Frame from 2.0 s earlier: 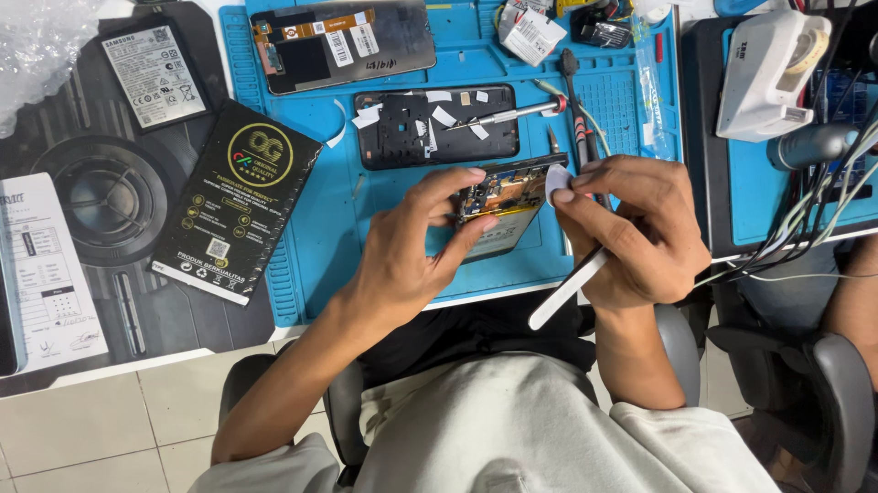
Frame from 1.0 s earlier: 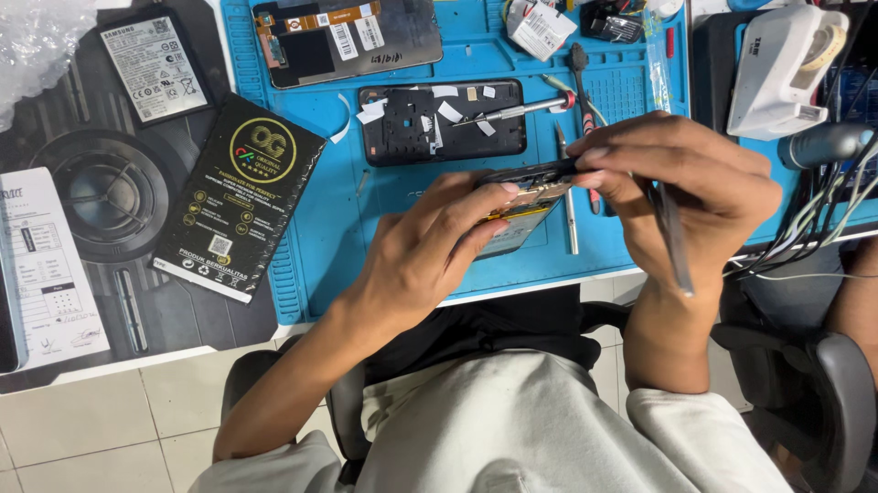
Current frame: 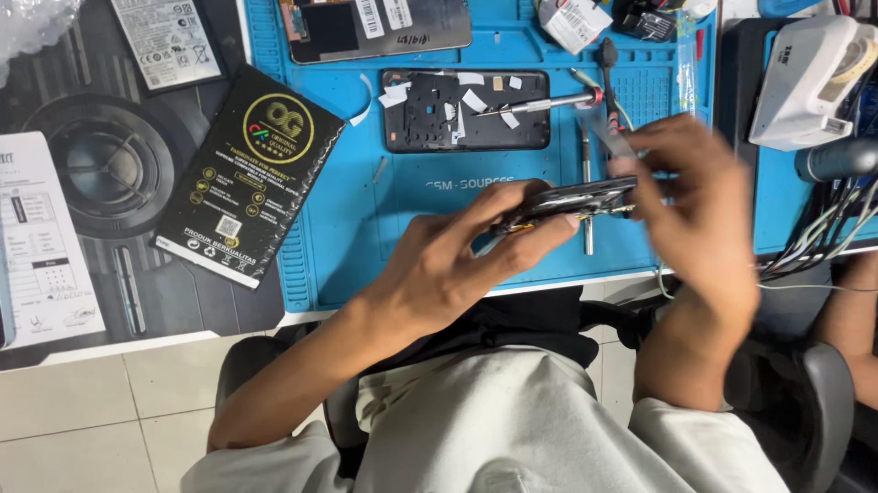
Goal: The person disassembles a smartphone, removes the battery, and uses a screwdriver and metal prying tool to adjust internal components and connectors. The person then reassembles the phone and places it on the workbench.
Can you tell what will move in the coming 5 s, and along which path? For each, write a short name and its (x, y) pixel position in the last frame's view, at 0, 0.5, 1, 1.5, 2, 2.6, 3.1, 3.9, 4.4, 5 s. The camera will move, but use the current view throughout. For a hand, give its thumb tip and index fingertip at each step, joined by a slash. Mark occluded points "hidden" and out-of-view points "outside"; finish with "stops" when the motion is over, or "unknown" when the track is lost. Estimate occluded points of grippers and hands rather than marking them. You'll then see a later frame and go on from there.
opened smartphone with exposed board and battery: (560, 208) (557, 204) (555, 198) (541, 229) (539, 229) (557, 232) (528, 210) stops
metal tweezers: (620, 148) (694, 212) (657, 181) (718, 198) (655, 282) (686, 259) (632, 176) (642, 160) (652, 147) (639, 182)
left hand: (519, 232)/(568, 219) (531, 241)/(566, 201) (534, 208)/(511, 177) (528, 227)/(505, 203) (521, 248)/(485, 226) (525, 246)/(507, 218) (503, 220)/(494, 173) (510, 226)/(488, 200) (507, 219)/(498, 190) (508, 220)/(494, 189)
right hand: (630, 174)/(625, 153) (595, 212)/(660, 168) (589, 185)/(611, 152) (582, 199)/(604, 161) (571, 237)/(601, 235) (576, 230)/(594, 236) (547, 214)/(585, 165) (538, 221)/(588, 222) (543, 216)/(590, 202) (549, 231)/(578, 183)

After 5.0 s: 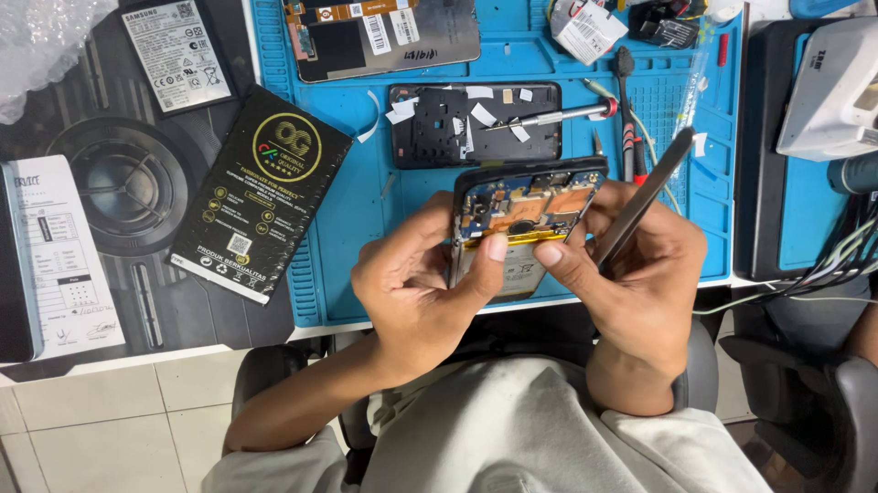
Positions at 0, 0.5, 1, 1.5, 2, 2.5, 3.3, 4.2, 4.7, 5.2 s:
opened smartphone with exposed board and battery: (521, 230) (523, 229) (533, 219) (532, 216) (533, 212) (536, 210) (554, 221) (590, 260) (589, 263) (580, 261)
metal tweezers: (642, 200) (657, 205) (657, 213) (648, 215) (643, 220) (642, 228) (643, 212) (730, 318) (806, 411) (712, 364)
left hand: (501, 241)/(488, 209) (500, 241)/(474, 188) (515, 231)/(502, 174) (512, 229)/(496, 190) (511, 227)/(502, 185) (509, 225)/(501, 191) (495, 237)/(539, 224) (559, 270)/(607, 312) (569, 288)/(630, 331) (589, 296)/(640, 336)
right hand: (548, 248)/(579, 199) (559, 243)/(578, 200) (568, 228)/(585, 198) (560, 220)/(583, 193) (556, 217)/(574, 196) (555, 216)/(577, 192) (566, 237)/(594, 219) (816, 295)/(830, 265) (715, 362)/(709, 340) (653, 384)/(615, 342)

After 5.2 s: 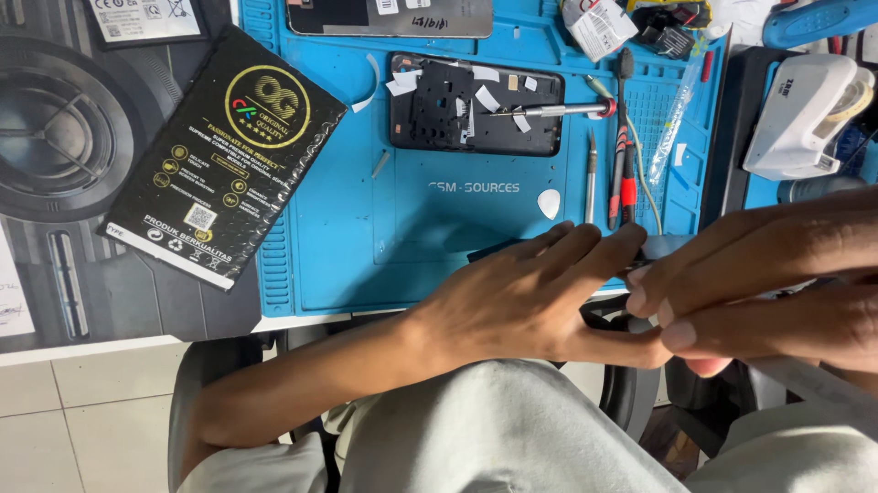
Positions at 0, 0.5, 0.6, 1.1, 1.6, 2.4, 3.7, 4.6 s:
opened smartphone with exposed board and battery: (597, 260) (599, 252) (600, 252) (598, 254) (596, 260) (603, 264) (606, 266) (588, 288)
metal tweezers: (775, 367) (765, 349) (758, 349) hidden hidden (679, 329) hidden (717, 404)
left hand: (599, 295)/(663, 336) (625, 276)/(676, 315) (628, 276)/(692, 320) (663, 333)/(724, 327) (649, 342)/(715, 352) (668, 392)/(659, 269) (645, 362)/(682, 321) (585, 329)/(638, 355)
right hand: (696, 385)/(681, 344) (730, 375)/(720, 348) (724, 373)/(712, 343) (753, 390)/(723, 374) (738, 403)/(743, 400) (747, 409)/(742, 405) (739, 408)/(706, 399) (795, 411)/(792, 373)

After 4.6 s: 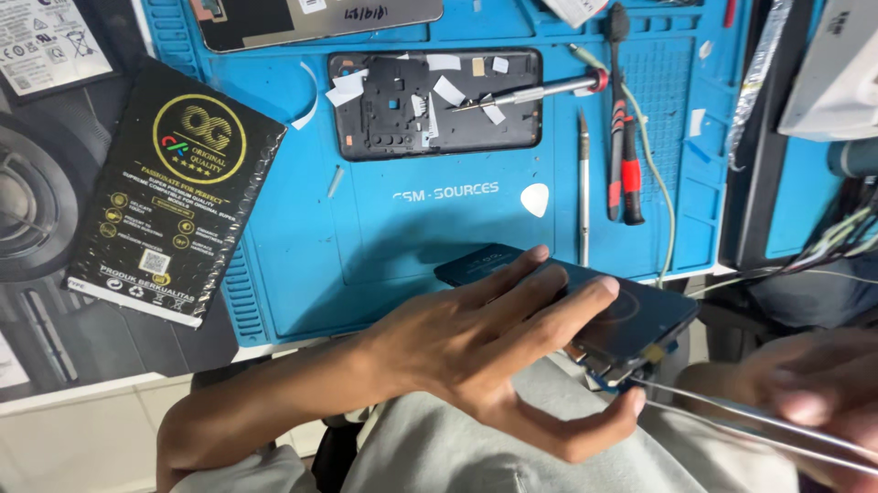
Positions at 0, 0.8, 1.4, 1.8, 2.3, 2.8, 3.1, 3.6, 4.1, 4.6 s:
opened smartphone with exposed board and battery: (576, 304) (549, 312) (532, 319) (524, 319) (532, 320) (556, 320) (566, 304) (555, 284) (553, 283) (563, 285)
metal tweezers: (748, 422) (702, 396) (637, 165) (614, 164) (703, 257) (731, 411) (702, 381) (648, 327) (736, 446) (626, 363)
left hand: (575, 348)/(626, 392) (537, 383)/(566, 426) (514, 375)/(533, 426) (508, 415)/(511, 316) (518, 384)/(541, 436) (522, 339)/(577, 413) (544, 315)/(621, 392) (590, 301)/(662, 355) (625, 351)/(698, 365) (615, 381)/(673, 362)
right hand: (849, 436)/(847, 393) (763, 385)/(770, 356) (629, 192)/(647, 147) (601, 187)/(619, 142) (711, 239)/(724, 209) (759, 401)/(776, 364) (718, 444)/(705, 422) (727, 415)/(689, 400) (727, 444)/(688, 431) (712, 437)/(710, 451)

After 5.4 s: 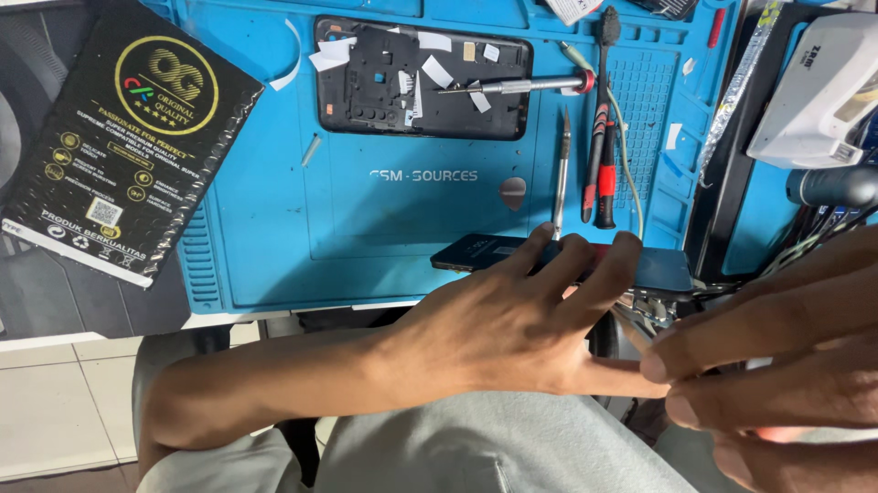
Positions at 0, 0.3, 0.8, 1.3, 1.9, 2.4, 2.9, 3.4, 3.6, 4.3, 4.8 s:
metal tweezers: (645, 345) (643, 345) (636, 344) (640, 345) (629, 342) (622, 337) (627, 330) (626, 329) (628, 330) (643, 337) (643, 336)
left hand: (620, 355)/(696, 350) (619, 357)/(695, 351) (630, 377)/(695, 349) (638, 395)/(639, 272) (609, 358)/(660, 336) (601, 346)/(654, 336) (608, 343)/(655, 326) (600, 346)/(643, 325) (600, 339)/(655, 330) (638, 378)/(683, 308) (635, 371)/(704, 358)
right hand: (765, 428)/(766, 437) (748, 424)/(750, 427) (742, 424)/(730, 432) (745, 441)/(743, 442) (735, 428)/(703, 419) (711, 409)/(668, 399) (713, 438)/(661, 417) (706, 420)/(664, 402) (731, 417)/(697, 408) (738, 432)/(740, 436) (748, 433)/(738, 421)

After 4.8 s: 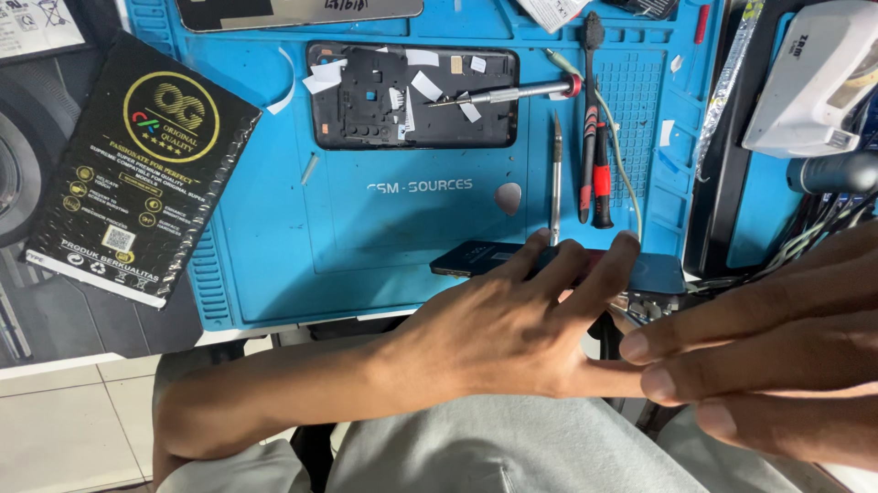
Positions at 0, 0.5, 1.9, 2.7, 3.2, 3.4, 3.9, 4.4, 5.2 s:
opened smartphone with exposed board and battery: (565, 267) (566, 271) (576, 270) (609, 223) (577, 262) (574, 269) (568, 272) (561, 274) (570, 286)
metal tweezers: (634, 331) (640, 336) (649, 340) (667, 268) (678, 222) (675, 228) (666, 235) (658, 204) (644, 169)
left hand: (631, 367)/(697, 351) (640, 374)/(710, 377) (642, 365)/(689, 337) (565, 245)/(623, 217) (562, 265)/(544, 161) (551, 282)/(515, 167) (549, 293)/(509, 182) (559, 311)/(525, 193) (601, 338)/(593, 209)
right hand: (743, 424)/(728, 412) (742, 412)/(752, 402) (736, 423)/(757, 426) (825, 231)/(825, 183) (602, 260)/(619, 204) (594, 262)/(606, 217) (578, 268)/(597, 224) (582, 263)/(588, 230) (600, 246)/(584, 175)

